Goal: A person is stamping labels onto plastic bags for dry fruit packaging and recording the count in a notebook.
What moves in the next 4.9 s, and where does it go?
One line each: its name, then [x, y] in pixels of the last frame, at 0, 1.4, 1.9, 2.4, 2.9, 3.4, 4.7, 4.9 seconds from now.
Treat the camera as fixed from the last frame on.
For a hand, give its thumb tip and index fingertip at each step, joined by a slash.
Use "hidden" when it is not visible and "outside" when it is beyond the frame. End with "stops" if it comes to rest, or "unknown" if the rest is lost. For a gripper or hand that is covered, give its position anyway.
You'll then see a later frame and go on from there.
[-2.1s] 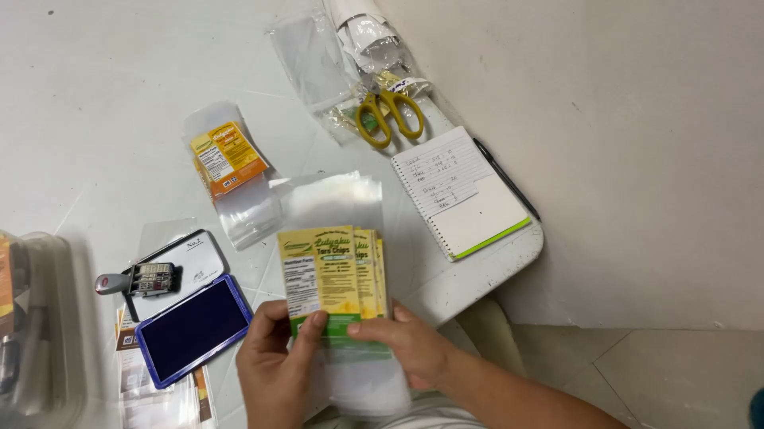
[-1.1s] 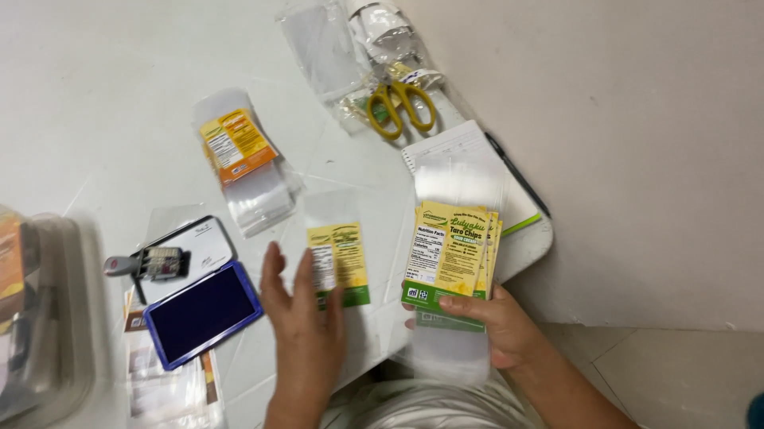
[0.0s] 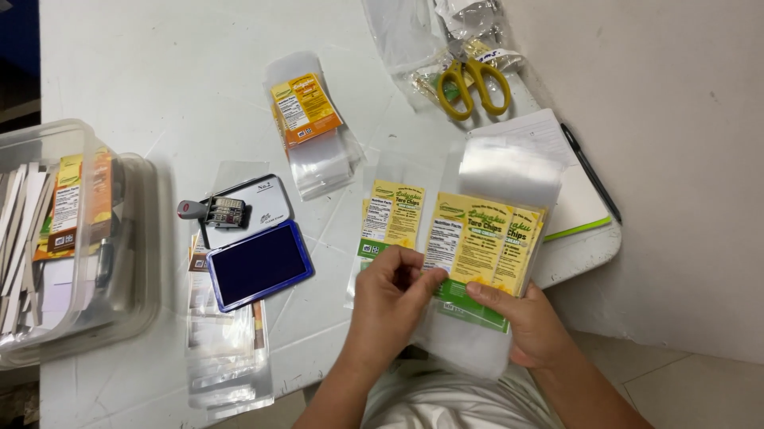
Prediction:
stack of green-labeled plastic bags: [487, 256] [504, 253] [476, 246] [493, 245] [505, 243] [488, 240] stops
green-labeled plastic bag: hidden [410, 229] [395, 223] hidden hidden hidden hidden hidden
green-labeled plastic bag: hidden hidden [447, 246] [393, 234] hidden hidden hidden hidden
left hand: [441, 274]/[428, 272] [389, 237]/[381, 224] [431, 259]/[416, 253] [396, 246]/[380, 216] [375, 234]/[368, 215] [433, 258]/[417, 260] [456, 274]/[437, 245] [446, 262]/[427, 256]
right hand: [470, 290]/[462, 257] [485, 274]/[470, 238] [455, 263]/[449, 242] [473, 267]/[473, 241] [502, 252]/[475, 223] [468, 266]/[455, 237] [472, 263]/[462, 236] [469, 263]/[461, 234]

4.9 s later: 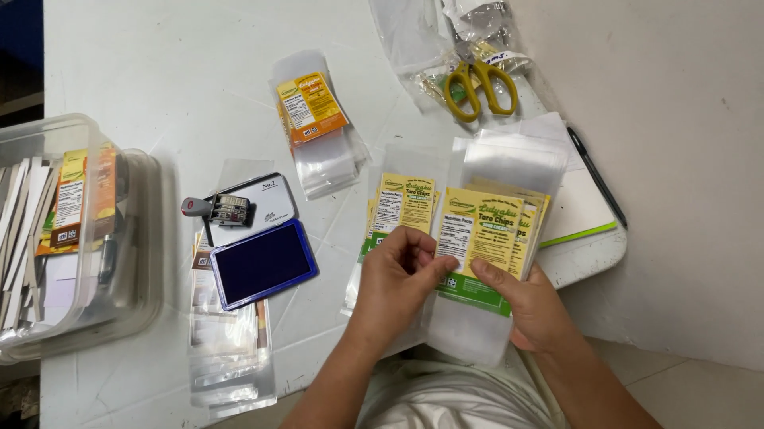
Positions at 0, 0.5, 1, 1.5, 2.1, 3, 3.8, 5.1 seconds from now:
stack of green-labeled plastic bags: [499, 245] [509, 248] [510, 248] [493, 248] [504, 245] [498, 239] [494, 248] [515, 247]
green-labeled plastic bag: [476, 250] [401, 232] hidden hidden hidden hidden hidden hidden
green-labeled plastic bag: hidden hidden [443, 238] [404, 225] hidden hidden hidden hidden
green-labeled plastic bag: hidden hidden hidden [474, 257] [405, 238] hidden hidden hidden
left hand: [454, 263]/[434, 257] [393, 246]/[375, 210] [423, 237]/[406, 236] [460, 267]/[438, 260] [400, 244]/[379, 203] [445, 254]/[427, 234] [428, 242]/[415, 225] [402, 221]/[389, 187]
right hand: [477, 264]/[468, 235] [493, 264]/[488, 238] [500, 261]/[482, 234] [471, 269]/[470, 241] [490, 265]/[487, 231] [471, 266]/[474, 237] [475, 255]/[470, 237] [503, 261]/[487, 232]

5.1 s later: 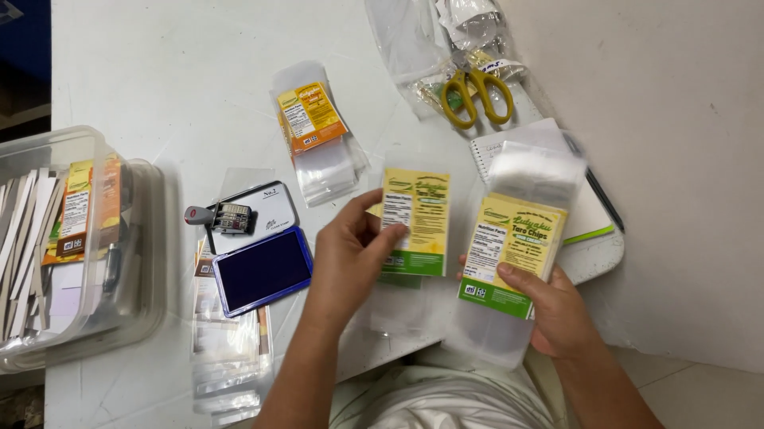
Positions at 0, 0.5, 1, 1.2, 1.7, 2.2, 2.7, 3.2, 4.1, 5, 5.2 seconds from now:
stack of green-labeled plastic bags: [513, 253] [492, 251] [511, 248] [495, 248] [513, 248] [495, 249] [505, 247] [510, 245] stops
green-labeled plastic bag: hidden [474, 260] [402, 239] [402, 228] hidden hidden hidden hidden hidden hidden hidden
green-labeled plastic bag: hidden hidden hidden [481, 255] [406, 235] [404, 229] hidden hidden hidden hidden hidden
green-labeled plastic bag: hidden hidden hidden hidden hidden [473, 253] [404, 240] [400, 224] hidden hidden hidden
green-labeled plastic bag: hidden hidden hidden hidden hidden hidden hidden hidden hidden [440, 231] [409, 237]
left hand: [402, 228]/[388, 194] [454, 264]/[434, 265] [388, 244]/[371, 213] [448, 260]/[439, 244] [394, 229]/[386, 196] [454, 264]/[438, 263] [392, 243]/[375, 212] [442, 252]/[439, 254] [428, 243]/[427, 242] [423, 235]/[426, 228] [397, 242]/[382, 216]
right hand: [502, 267]/[486, 238] [467, 276]/[464, 242] [497, 265]/[490, 235] [472, 273]/[468, 241] [498, 259]/[484, 228] [472, 262]/[468, 240] [494, 263]/[488, 231] [483, 267]/[472, 241] [493, 262]/[479, 237] [501, 260]/[488, 234] [501, 260]/[489, 232]

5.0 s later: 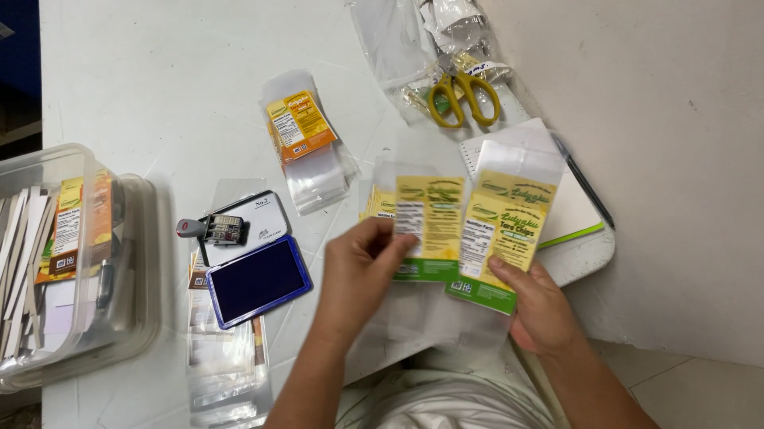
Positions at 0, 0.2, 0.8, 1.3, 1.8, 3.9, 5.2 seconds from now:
stack of green-labeled plastic bags: [501, 242] [503, 243] [502, 239] [503, 238] [510, 229] [400, 244] [398, 253]
green-labeled plastic bag: [427, 236] [399, 243] [394, 230] hidden hidden hidden hidden
green-labeled plastic bag: hidden hidden [448, 256] [402, 242] hidden hidden hidden
green-labeled plastic bag: hidden hidden hidden [476, 255] [418, 238] hidden hidden
left hand: [412, 241]/[415, 234] [389, 248]/[372, 222] [434, 258]/[404, 284] [419, 251]/[405, 228] [405, 240]/[388, 266] [383, 246]/[360, 220] [372, 229]/[377, 233]
right hand: [492, 262]/[479, 237] [492, 262]/[480, 234] [477, 267]/[461, 239] [481, 266]/[476, 235] [501, 252]/[481, 233] [419, 423]/[433, 428] [453, 243]/[434, 227]

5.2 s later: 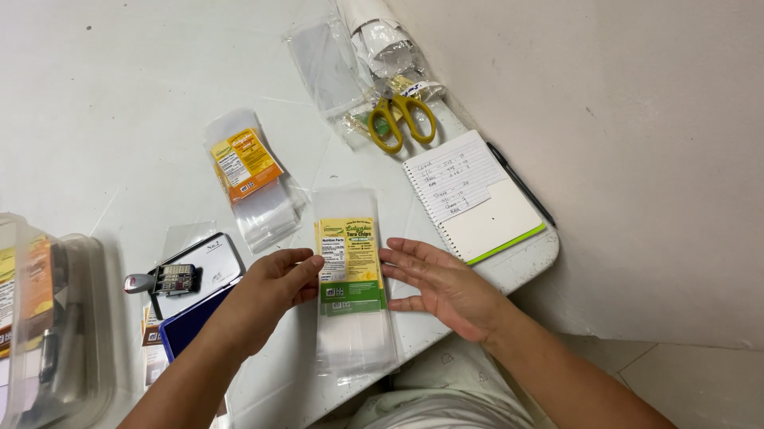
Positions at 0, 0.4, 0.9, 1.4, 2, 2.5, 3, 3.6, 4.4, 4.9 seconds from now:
stack of green-labeled plastic bags: [351, 276] [350, 276] [354, 271] [349, 266] [364, 276] [367, 330] [360, 346] [346, 350] [349, 333] [369, 332]
left hand: [320, 257]/[331, 258] [321, 255]/[333, 263] [372, 265]/[330, 250] [363, 252]/[338, 237] [330, 309]/[344, 235] [304, 370]/[316, 343] [307, 383]/[311, 367] [261, 402]/[258, 357] [289, 382]/[276, 349] [345, 357]/[346, 335]
right hand: [401, 260]/[386, 245] [396, 262]/[382, 245] [395, 262]/[383, 241] [394, 262]/[384, 242] [419, 274]/[457, 194] [428, 300]/[420, 269] [429, 320]/[400, 275] [407, 318]/[404, 303] [409, 314]/[405, 281] [416, 309]/[418, 303]

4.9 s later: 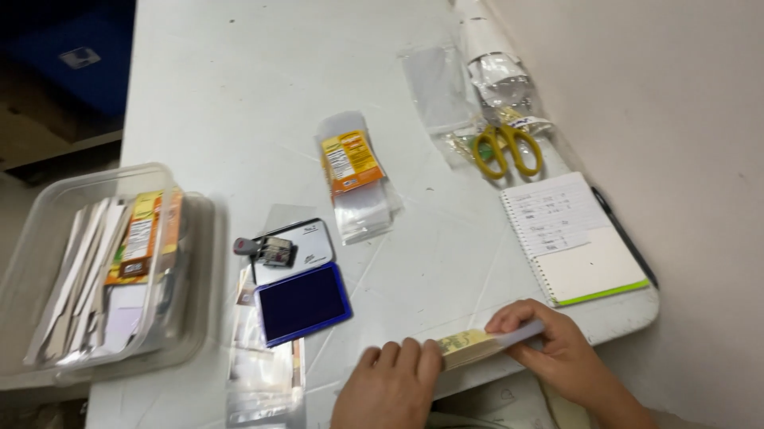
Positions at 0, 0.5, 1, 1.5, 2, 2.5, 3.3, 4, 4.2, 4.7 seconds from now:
stack of green-labeled plastic bags: [454, 350] [445, 335] [245, 145] [247, 163] stops
stack of orange-labeled plastic bags: [355, 173] [355, 173] [355, 173] [355, 173] [355, 170] [350, 172] [354, 171] [357, 163] [355, 165] [360, 157]
left hand: [422, 368]/[427, 347] [400, 358]/[413, 343] [249, 151]/[241, 151] [246, 165]/[223, 152] [355, 155]/[322, 155] [339, 151]/[323, 160] [356, 159]/[335, 166] [360, 154]/[337, 162] [362, 157]/[338, 163] [361, 154]/[341, 152]
right hand: [502, 339]/[506, 334] [496, 335]/[503, 277] [509, 312]/[533, 252] [509, 316]/[526, 261] [427, 235]/[438, 194] [360, 135]/[370, 162] [358, 144]/[375, 161] [357, 144]/[378, 159] [356, 146]/[376, 160] [368, 151]/[377, 161]

